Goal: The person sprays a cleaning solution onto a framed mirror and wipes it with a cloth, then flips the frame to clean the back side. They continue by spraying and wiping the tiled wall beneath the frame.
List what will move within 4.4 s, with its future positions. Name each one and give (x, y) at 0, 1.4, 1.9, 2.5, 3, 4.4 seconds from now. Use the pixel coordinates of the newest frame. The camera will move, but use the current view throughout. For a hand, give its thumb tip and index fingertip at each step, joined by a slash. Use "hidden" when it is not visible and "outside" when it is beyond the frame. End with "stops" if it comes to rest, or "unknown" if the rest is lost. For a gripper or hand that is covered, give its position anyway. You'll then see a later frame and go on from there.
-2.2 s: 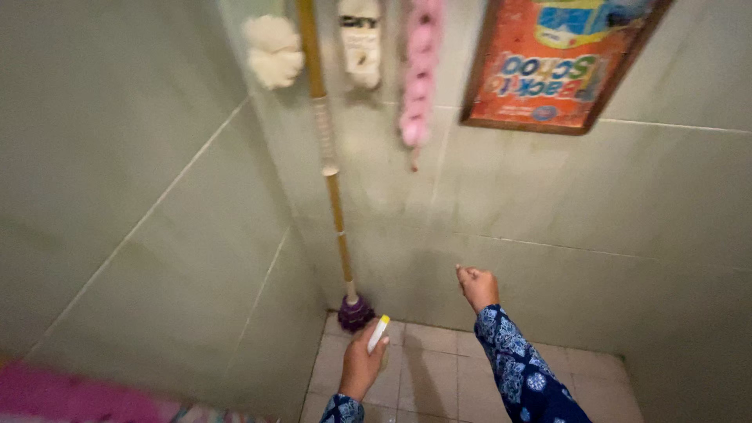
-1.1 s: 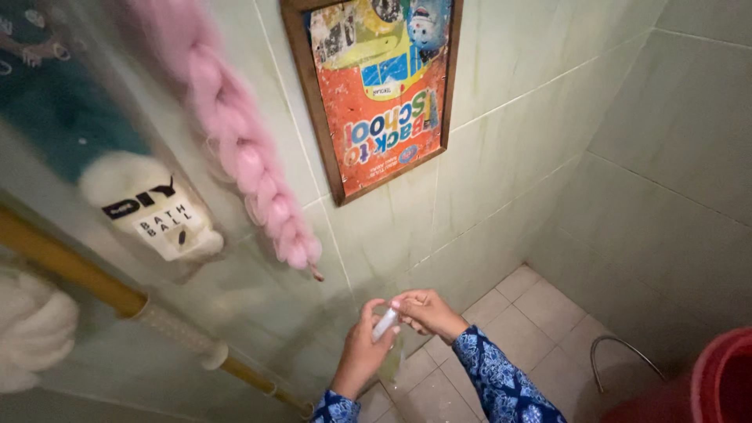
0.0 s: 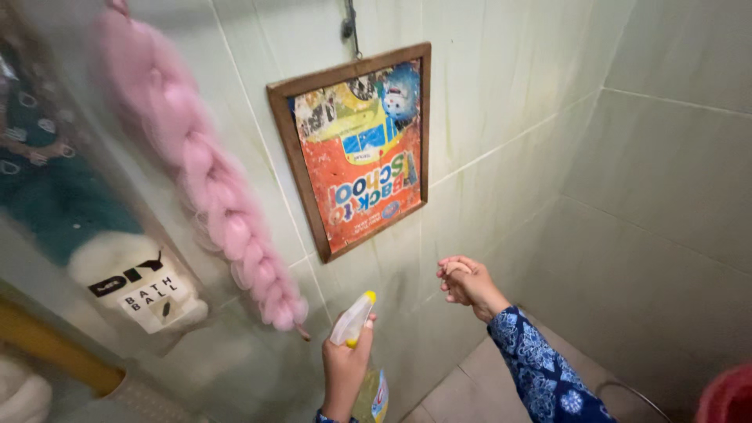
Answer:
clear spray bottle with yellow nozzle: (364, 358) (363, 275) (389, 267) (347, 322) (294, 387) (287, 290)
wood-framed mirror with colorful backing: (358, 150) (391, 132) (464, 103) (528, 136) (365, 193) (362, 126)
small beige cloth: (456, 269) (490, 187) (609, 187) (639, 295) (398, 381) (329, 246)
left hand: (367, 325)/(369, 315) (372, 250)/(351, 229) (399, 241)/(385, 216) (355, 289)/(337, 255) (291, 337)/(288, 310) (303, 278)/(297, 257)
right hand: (449, 273)/(441, 265) (478, 183)/(477, 182) (584, 179)/(583, 177) (630, 268)/(666, 264) (388, 357)/(412, 339) (322, 244)/(332, 216)

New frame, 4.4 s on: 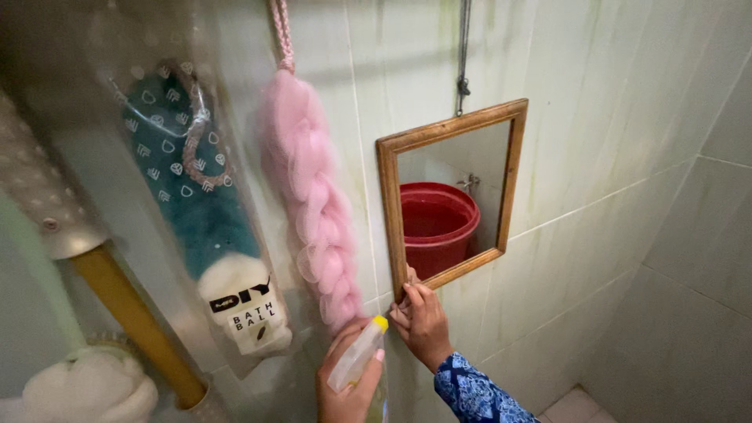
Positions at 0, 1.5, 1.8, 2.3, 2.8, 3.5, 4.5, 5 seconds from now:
clear spray bottle with yellow nozzle: (361, 364) (379, 333) (376, 337) (366, 348) (363, 357) (385, 320) (414, 314) (417, 312)
small beige cloth: (401, 315) (520, 403) (515, 396) (494, 375) (471, 234) (412, 217) (439, 199) (432, 189)
left hand: (377, 353)/(373, 328) (395, 307)/(385, 295) (392, 311)/(379, 299) (381, 321)/(370, 312) (375, 341)/(370, 331) (402, 315)/(394, 294) (429, 308)/(418, 288) (433, 303)/(420, 287)
right hand: (392, 309)/(408, 284) (509, 389)/(513, 385) (504, 385)/(508, 380) (506, 342)/(506, 371) (465, 245)/(489, 217) (414, 231)/(420, 205) (442, 214)/(444, 187) (436, 208)/(438, 176)

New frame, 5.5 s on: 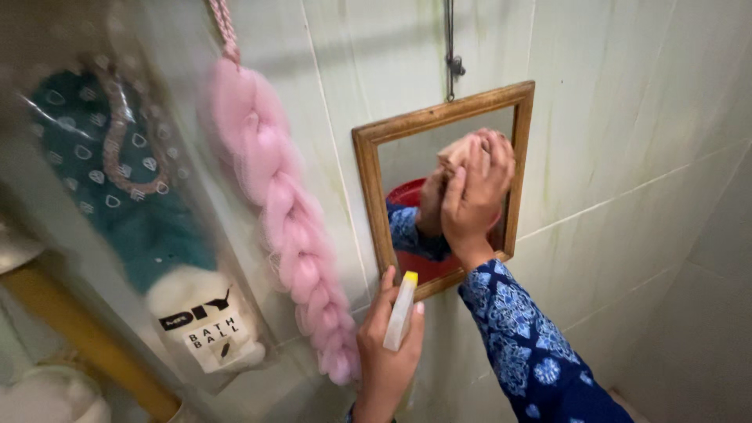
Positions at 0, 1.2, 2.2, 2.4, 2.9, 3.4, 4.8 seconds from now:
clear spray bottle with yellow nozzle: (401, 317) (399, 321) (400, 327) stops
small beige cloth: (462, 154) (425, 183) (392, 170) (391, 174) (446, 160) (471, 138) (468, 178)
left hand: (417, 307)/(404, 290) (415, 312)/(402, 292) (416, 319)/(403, 297) stops
right hand: (461, 168)/(471, 136) (418, 198)/(419, 171) (385, 191)/(376, 161) (383, 190)/(372, 162) (438, 174)/(444, 145) (470, 149)/(480, 122) (468, 196)/(478, 166)

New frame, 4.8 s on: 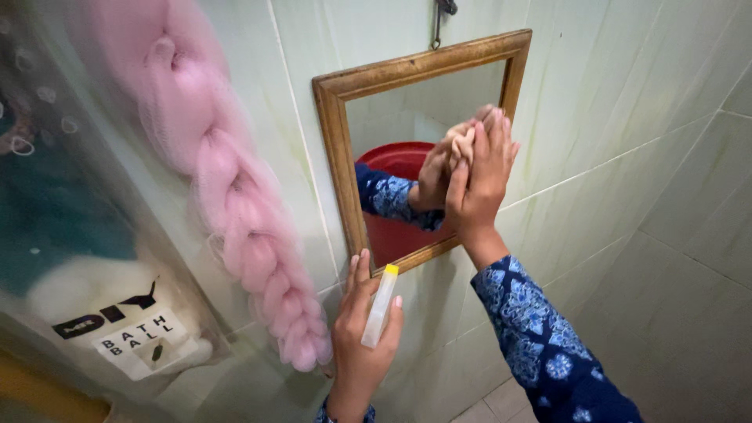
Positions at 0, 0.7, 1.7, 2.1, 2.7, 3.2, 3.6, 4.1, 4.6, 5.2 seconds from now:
small beige cloth: (465, 141) (465, 140) (482, 98) (450, 108) (484, 87) (482, 86) (390, 130) (359, 146) (349, 145) (348, 143)
right hand: (463, 162)/(478, 127) (464, 156)/(481, 120) (470, 109)/(514, 74) (454, 125)/(465, 91) (483, 103)/(489, 74) (481, 101)/(484, 73) (398, 149)/(403, 108) (370, 161)/(364, 124) (359, 156)/(352, 110) (354, 153)/(346, 106)

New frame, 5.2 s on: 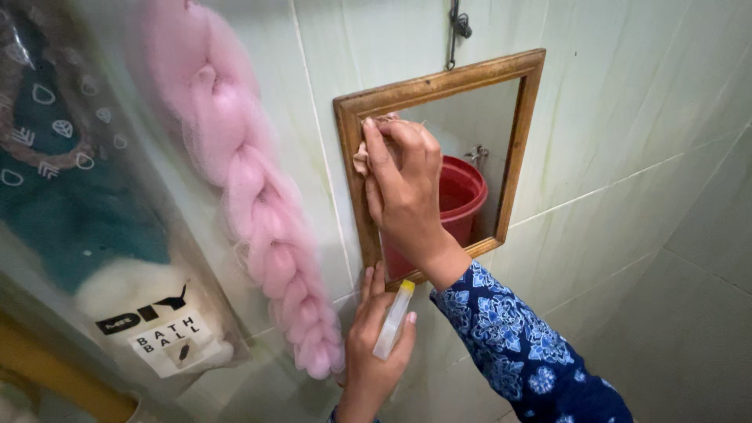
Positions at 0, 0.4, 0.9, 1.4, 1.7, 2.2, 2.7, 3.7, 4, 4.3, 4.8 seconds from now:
clear spray bottle with yellow nozzle: (394, 324) (391, 326) (394, 331) (395, 338) (394, 341) (391, 342) (383, 357) (398, 403) (391, 413) (385, 410) (388, 403)
small beige cloth: (365, 155) (373, 184) (373, 181) (380, 182) (406, 209) (388, 199) (426, 170) (394, 246) (396, 249) (391, 242) (393, 276)
left hand: (409, 315)/(399, 293) (408, 318)/(395, 294) (409, 324)/(396, 300) (410, 329)/(397, 311) (409, 334)/(397, 316) (407, 336)/(395, 317) (398, 350)/(384, 331) (415, 398)/(403, 380) (408, 412)/(398, 394) (401, 405)/(390, 390) (405, 398)/(398, 381)
right hand: (371, 165)/(365, 120) (378, 201)/(371, 161) (378, 196)/(372, 158) (382, 191)/(375, 161) (407, 221)/(407, 204) (397, 212)/(387, 188) (431, 185)/(435, 148) (392, 272)/(381, 250) (398, 272)/(386, 251) (398, 267)/(382, 245) (400, 307)/(381, 283)

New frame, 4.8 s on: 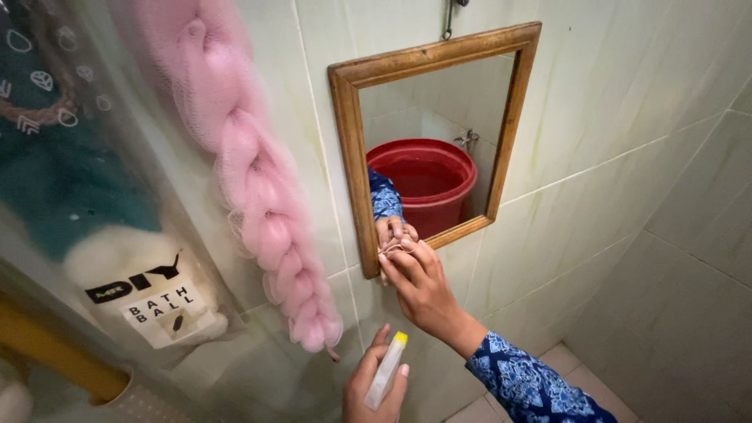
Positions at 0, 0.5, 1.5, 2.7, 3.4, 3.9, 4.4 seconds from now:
clear spray bottle with yellow nozzle: (385, 374) (387, 371) (375, 360) (386, 325) (388, 325) stops
small beige cloth: (394, 249) (385, 207) (391, 247) (441, 234) (482, 225) (444, 228) (475, 214)
left hand: (402, 369)/(395, 353) (402, 366)/(394, 349) (391, 348)/(383, 333) (400, 317)/(388, 300) (403, 318)/(391, 301) (405, 320)/(393, 306) (407, 317)/(397, 301)
right hand: (399, 281)/(381, 256) (385, 235)/(376, 209) (397, 277)/(379, 258) (445, 255)/(431, 243) (485, 237)/(481, 218) (443, 243)/(445, 221) (474, 225)/(491, 197)

